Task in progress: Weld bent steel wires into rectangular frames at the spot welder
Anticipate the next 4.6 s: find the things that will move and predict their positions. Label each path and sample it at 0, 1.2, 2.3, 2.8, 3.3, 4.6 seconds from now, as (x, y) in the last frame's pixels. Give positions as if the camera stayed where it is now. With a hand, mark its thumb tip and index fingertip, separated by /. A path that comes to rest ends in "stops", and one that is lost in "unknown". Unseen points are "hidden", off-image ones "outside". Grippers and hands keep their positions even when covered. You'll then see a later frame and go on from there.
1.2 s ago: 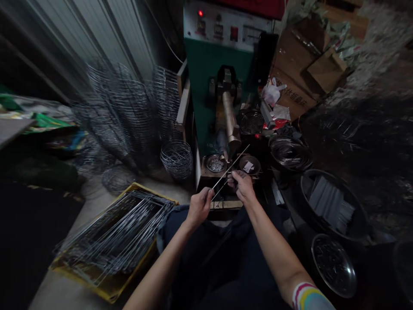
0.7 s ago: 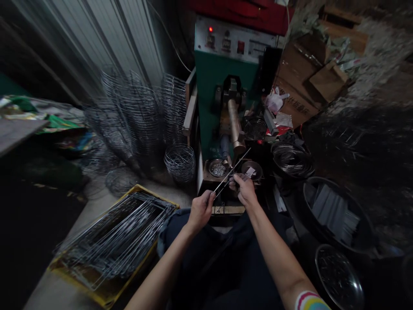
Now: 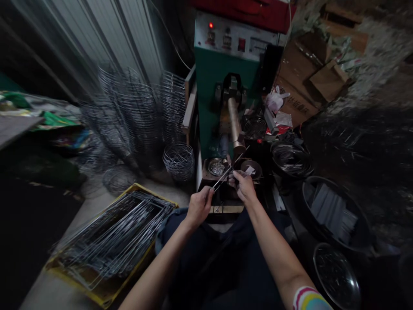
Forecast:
rectangular steel wire frame: hidden hidden hidden (204, 264) (213, 245) (212, 236)
left hand: (213, 190)/(213, 196) (217, 180)/(216, 186) unknown
right hand: (232, 171)/(234, 173) (243, 182)/(243, 189) (253, 244)/(251, 239) (287, 226)/(284, 222) (320, 216)/(321, 217) (322, 214)/(319, 210)

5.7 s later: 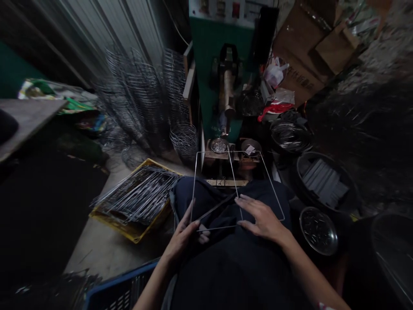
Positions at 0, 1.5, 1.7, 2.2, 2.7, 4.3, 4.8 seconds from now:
rectangular steel wire frame: (236, 188) (234, 175) (233, 173) (233, 171) (223, 125) (230, 192) (234, 175)
straight steel wire crossbar: (235, 183) (234, 175) (233, 173) (233, 171) (222, 124) (234, 191) hidden
left hand: (201, 220)/(192, 203) (199, 211)/(190, 195) (198, 209)/(188, 194) (202, 209)/(192, 193) (199, 149)/(191, 138) (174, 160)/(189, 159) unknown
right hand: (240, 222)/(234, 200) (242, 217)/(232, 194) (241, 214)/(232, 192) (241, 211)/(232, 190) (231, 149)/(233, 134) (282, 194)/(277, 192) (318, 208)/(316, 206)

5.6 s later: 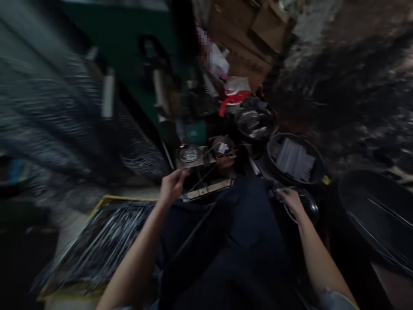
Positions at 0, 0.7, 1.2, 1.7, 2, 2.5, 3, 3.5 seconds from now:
rectangular steel wire frame: (201, 175) (184, 164) (176, 160) (172, 158) (170, 154) (170, 154) (175, 151) (174, 149)
small metal piece: (277, 190) (190, 162) (180, 158) (178, 155) (175, 153) (175, 152) (181, 151) (180, 147)
left hand: (184, 175)/(186, 178) (164, 179)/(171, 182) (157, 182)/(165, 184) (154, 180)/(163, 182) (154, 179)/(162, 182) (154, 177)/(162, 180) (161, 177)/(168, 179) (164, 173)/(171, 174)
right hand: (276, 190)/(275, 194) (188, 163)/(192, 167) (178, 158)/(184, 162) (177, 155)/(182, 159) (175, 154)/(182, 158) (174, 153)/(181, 156) (180, 151)/(186, 155) (180, 147)/(186, 151)

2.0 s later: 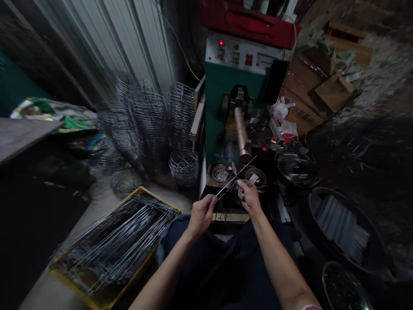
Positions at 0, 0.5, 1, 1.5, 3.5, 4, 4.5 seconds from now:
left hand: (215, 199)/(218, 203) (215, 197)/(218, 201) (221, 198)/(223, 202) (223, 195)/(224, 197) unknown
right hand: (237, 181)/(240, 186) (237, 180)/(239, 184) (242, 179)/(243, 183) (243, 175)/(243, 180) (292, 238)/(292, 236) (292, 235)/(292, 232) (292, 232)/(291, 229)

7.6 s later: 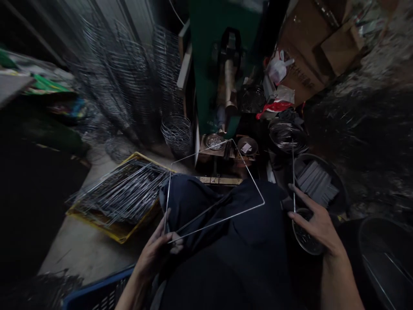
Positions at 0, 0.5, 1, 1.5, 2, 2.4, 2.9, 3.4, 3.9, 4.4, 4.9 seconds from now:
rectangular steel wire frame: (212, 185) (223, 189) (221, 189) (229, 188) (231, 183) (232, 178) (231, 177) (230, 174) (228, 142) (221, 113) (219, 109)
straight steel wire crossbar: (294, 181) (257, 188) (246, 184) (217, 189) (231, 183) (232, 178) (232, 177) (232, 174) (227, 142) (220, 113) (218, 109)
left hand: (177, 232)/(170, 211) (188, 229)/(179, 208) (191, 230)/(182, 208) (193, 226)/(189, 206) (193, 224)/(183, 202) (193, 221)/(184, 198) (193, 220)/(184, 196) (193, 215)/(185, 195) (195, 173)/(190, 155) (191, 136)/(185, 122) (190, 132)/(185, 119)
right hand: (288, 211)/(292, 186) (257, 228)/(255, 196) (240, 208)/(243, 185) (226, 241)/(217, 207) (237, 226)/(229, 198) (240, 222)/(230, 195) (239, 220)/(230, 192) (238, 218)/(230, 189) (230, 174)/(231, 155) (231, 136)/(233, 128) (231, 133)/(233, 126)

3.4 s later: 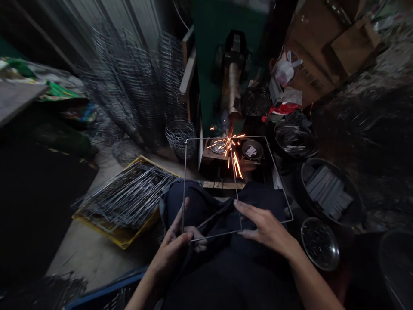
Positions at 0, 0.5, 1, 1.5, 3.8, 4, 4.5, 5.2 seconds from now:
rectangular steel wire frame: (234, 184) (232, 149) (225, 118) (223, 115) hidden hidden (233, 153) (225, 146)
straight steel wire crossbar: (236, 184) (231, 149) (224, 118) (222, 115) hidden hidden hidden hidden
small metal piece: hidden hidden hidden hidden (321, 233) (311, 206) (236, 154) (228, 147)
left hand: (194, 231)/(187, 205) (198, 183)/(193, 162) (194, 143)/(188, 128) (193, 139)/(188, 125) unknown
right hand: (243, 233)/(235, 202) (234, 184)/(236, 163) (236, 142)/(238, 134) (236, 139)/(238, 131) (317, 228)/(316, 228) (313, 204)/(311, 203) (235, 151)/(236, 157) (229, 146)/(229, 150)

